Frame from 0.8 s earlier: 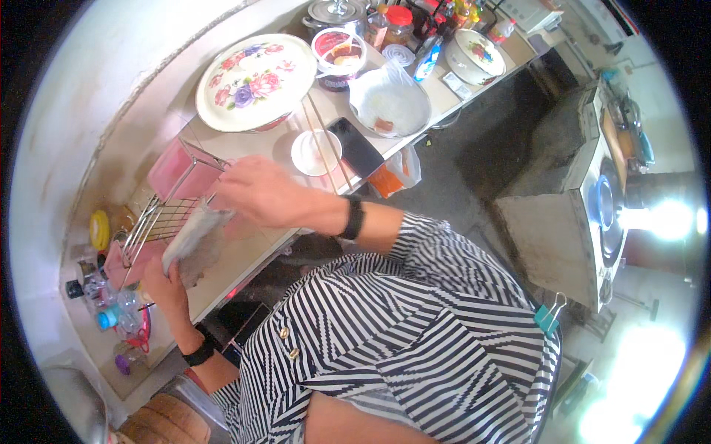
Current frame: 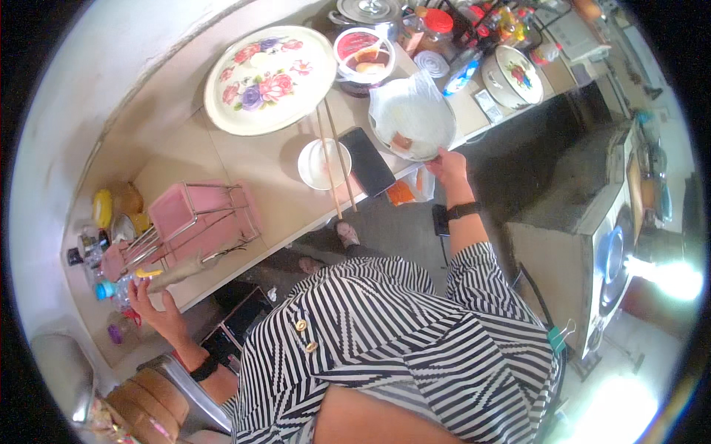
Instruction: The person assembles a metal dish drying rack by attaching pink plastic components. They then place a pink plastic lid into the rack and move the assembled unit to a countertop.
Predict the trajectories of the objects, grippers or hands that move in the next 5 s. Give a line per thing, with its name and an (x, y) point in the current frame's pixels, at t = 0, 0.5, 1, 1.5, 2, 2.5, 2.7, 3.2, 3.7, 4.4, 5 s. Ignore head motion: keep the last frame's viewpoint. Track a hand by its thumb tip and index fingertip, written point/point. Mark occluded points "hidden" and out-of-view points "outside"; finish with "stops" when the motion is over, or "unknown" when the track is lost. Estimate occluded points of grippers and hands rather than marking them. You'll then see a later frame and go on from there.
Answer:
metal plate with white paper liner: (412, 119) (425, 105) (457, 72) (233, 50) (79, 318) (89, 332) (82, 330) (76, 289) (79, 286) (77, 289) (74, 288)
left hand: (160, 290)/(143, 281) (150, 299)/(143, 305) (161, 294)/(150, 302) (138, 323)/(132, 316) (104, 353)/(109, 333) (118, 342)/(118, 332) (107, 334)/(107, 326) (93, 295)/(93, 291) (95, 293)/(96, 290) (90, 299)/(92, 295) (106, 314)/(105, 314)
right hand: (439, 149)/(435, 154) (446, 142)/(443, 144) (500, 110)/(493, 114) (280, 28)/(285, 29) (81, 260)/(88, 256) (83, 281)/(91, 276) (71, 284)/(73, 274) (82, 276)/(78, 266) (105, 282)/(102, 271) (127, 299)/(125, 288) (171, 272)/(145, 252)

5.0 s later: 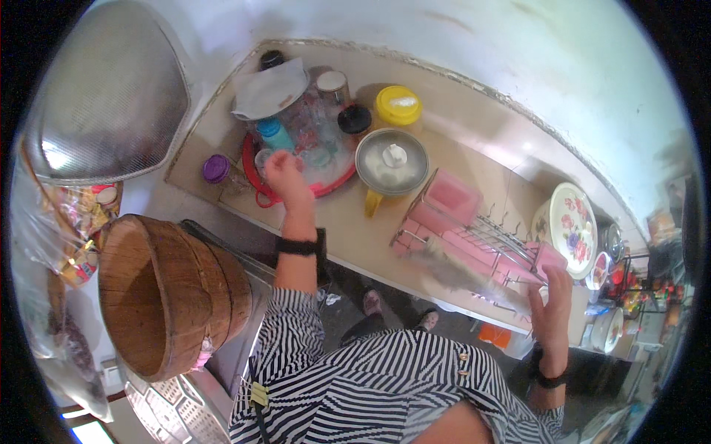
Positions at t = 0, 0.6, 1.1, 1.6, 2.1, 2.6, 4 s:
left hand: (289, 155)/(285, 152) (358, 220)/(359, 209) (438, 269)/(422, 249) (420, 244)/(413, 229) (386, 225)/(376, 211) (377, 218)/(364, 211) (427, 222)/(415, 209)
right hand: (538, 287)/(548, 267) (525, 298)/(542, 279) (531, 306)/(555, 282) (506, 319)/(534, 288) (545, 335)/(554, 332) (525, 329)/(548, 319) (532, 309)/(529, 309)

